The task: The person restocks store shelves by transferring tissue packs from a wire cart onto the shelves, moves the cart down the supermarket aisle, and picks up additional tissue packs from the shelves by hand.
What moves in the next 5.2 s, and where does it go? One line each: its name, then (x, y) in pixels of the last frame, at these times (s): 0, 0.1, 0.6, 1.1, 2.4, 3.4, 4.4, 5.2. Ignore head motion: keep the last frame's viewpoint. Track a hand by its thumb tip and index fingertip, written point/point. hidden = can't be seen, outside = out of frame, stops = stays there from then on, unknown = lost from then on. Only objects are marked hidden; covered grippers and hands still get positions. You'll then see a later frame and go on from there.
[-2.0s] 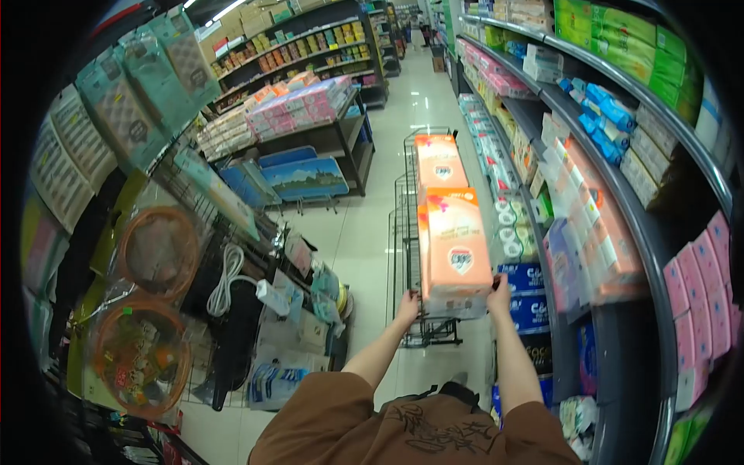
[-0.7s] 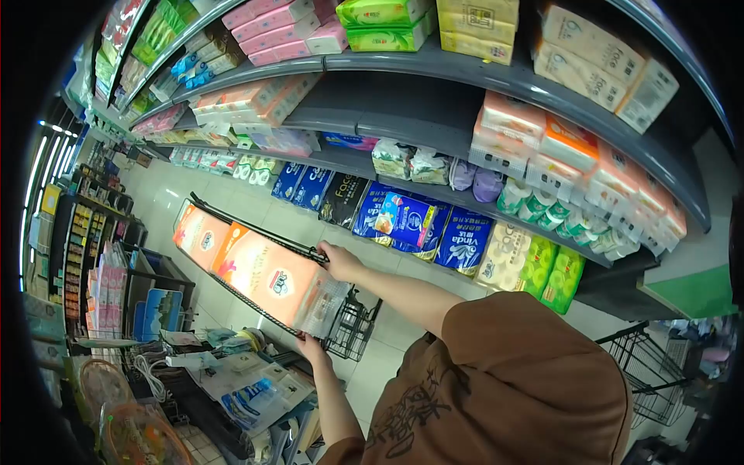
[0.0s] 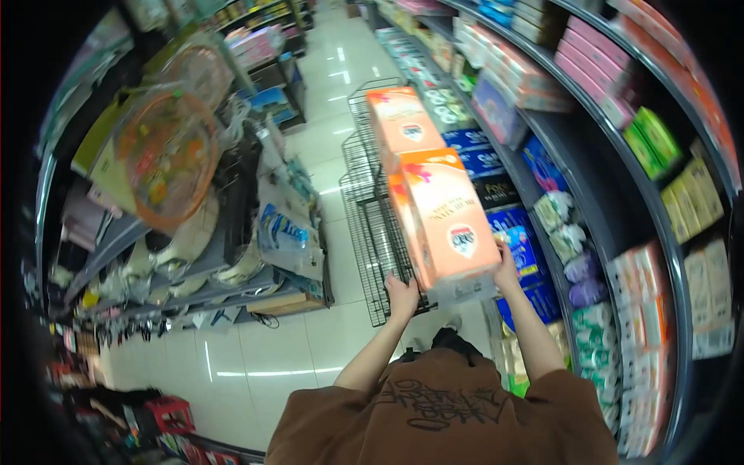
large orange tissue pack: (451, 223) (449, 221) (447, 218) (461, 193) (612, 227) stops
large orange tissue pack: (405, 232) (405, 232) (405, 232) (405, 232) (405, 232) (433, 216) (609, 229) (627, 225)
left hand: (408, 279)/(391, 272) (400, 258)/(379, 250) (403, 209)/(387, 204) (401, 202)/(392, 199) (555, 260)/(561, 256) (429, 236)/(425, 239) (554, 221)/(554, 226) (431, 155)/(419, 152)
right hand: (486, 257)/(493, 244) (484, 255)/(491, 243) (491, 247)/(498, 236) (508, 221)/(510, 209) (588, 235)/(577, 229) (509, 246)/(508, 236) (619, 248)/(614, 245) (603, 221)/(602, 219)

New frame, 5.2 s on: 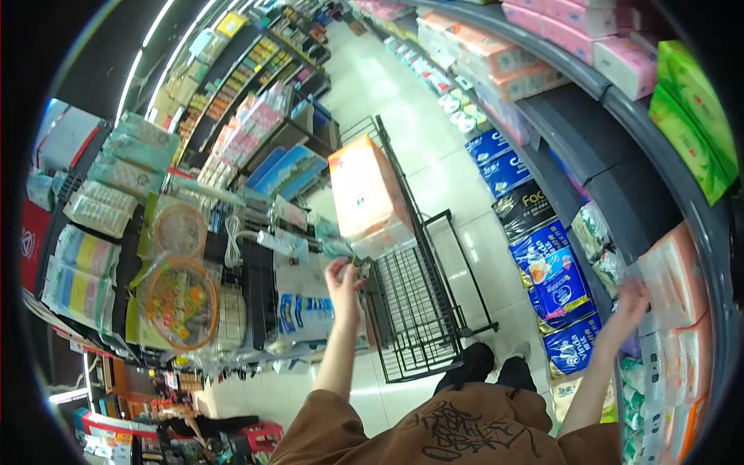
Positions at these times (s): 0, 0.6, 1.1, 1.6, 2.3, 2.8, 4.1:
large orange tissue pack: (367, 195) (374, 197) (413, 285) (557, 193) (630, 212) stops
large orange tissue pack: hidden hidden (373, 195) (373, 195) (373, 195) (373, 195) (431, 333)
left hand: (350, 266)/(343, 261) (354, 240)/(358, 243) (371, 370)/(371, 370) (423, 352)/(426, 344) (438, 349)/(441, 341) (378, 264)/(388, 266) (369, 393)/(373, 381)
right hand: (629, 287)/(631, 280) (549, 330)/(550, 322) (462, 313)/(434, 317) (560, 268)/(565, 249) (606, 245)/(610, 233) (549, 432)/(550, 433) (439, 375)/(445, 360)

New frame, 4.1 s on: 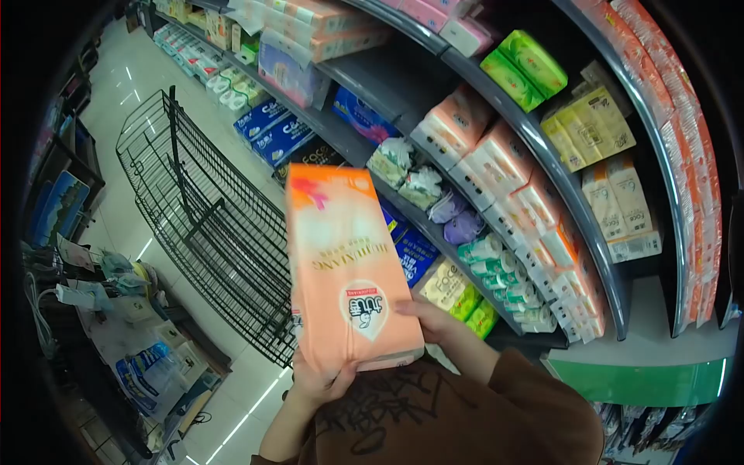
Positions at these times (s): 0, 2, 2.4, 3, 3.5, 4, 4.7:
large orange tissue pack: (349, 267) (471, 117) (471, 117) (471, 117) (471, 117) (471, 117) hidden
left hand: (355, 363)/(351, 345) (421, 349)/(421, 337) (408, 381)/(408, 365) (437, 422)/(438, 414) (436, 416)/(434, 407) (289, 414)/(283, 410) (405, 408)/(402, 405)
right hand: (397, 292)/(374, 288) (428, 394)/(426, 393) (422, 373)/(419, 368) (420, 429)/(417, 426) (395, 437)/(391, 434) (418, 406)/(414, 402) (389, 411)/(387, 408)

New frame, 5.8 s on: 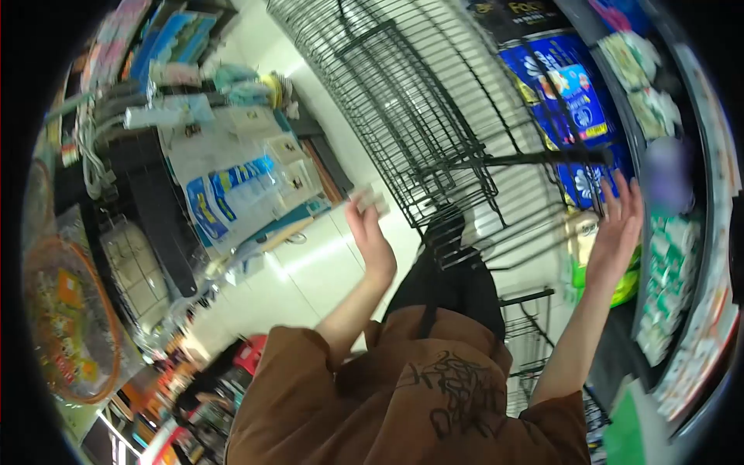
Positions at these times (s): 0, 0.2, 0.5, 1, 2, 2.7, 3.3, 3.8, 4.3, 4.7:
black wire cart: (448, 122) (403, 91) (395, 66) outside hidden hidden hidden hidden hidden hidden
left hand: (372, 208)/(365, 190) (351, 87)/(320, 85) (343, 75)/(313, 62) outside unknown
right hand: (627, 216)/(625, 183) (598, 163)/(598, 136) (596, 131)/(593, 126) outside unknown

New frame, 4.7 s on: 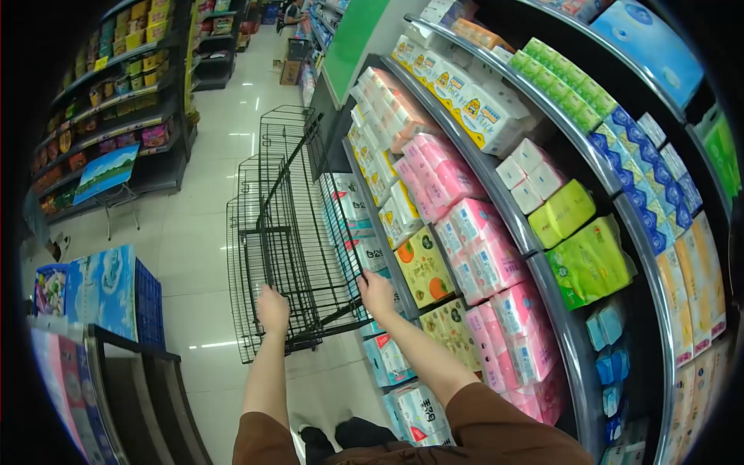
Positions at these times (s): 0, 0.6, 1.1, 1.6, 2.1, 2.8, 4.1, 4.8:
black wire cart: (291, 238) (300, 153) (296, 126) (294, 131) (285, 141) (284, 181) stops
left hand: (273, 289)/(271, 294) (275, 193)/(272, 198) (279, 164)/(276, 167) stops
right hand: (361, 278)/(365, 272) (345, 186)/(348, 185) (340, 158)/(345, 153) (259, 340)/(268, 345) (220, 366)/(224, 373) unknown

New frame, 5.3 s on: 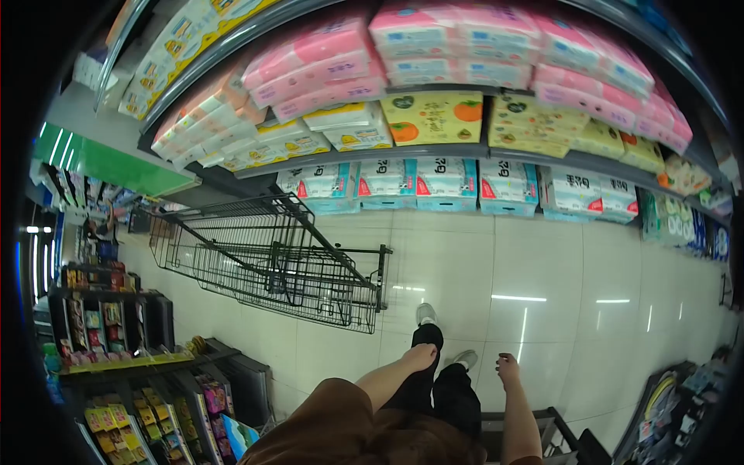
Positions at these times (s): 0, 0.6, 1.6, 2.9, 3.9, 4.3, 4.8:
small pink tissue pack: outside outside outside (295, 123) (326, 152) (309, 153) (305, 162)
small pink tissue pack: outside outside outside outside outside (344, 156) (337, 149)
left hand: (436, 353)/(436, 351) (352, 258)/(359, 248) (422, 203)/(420, 188) (228, 122)/(274, 102) (273, 144)/(302, 136) (303, 141)/(337, 136) (291, 141)/(305, 130)
right hand: (500, 361)/(499, 356) (436, 318)/(439, 314) (352, 26)/(343, 18) (265, 118)/(243, 110) outside (278, 90)/(258, 80) outside

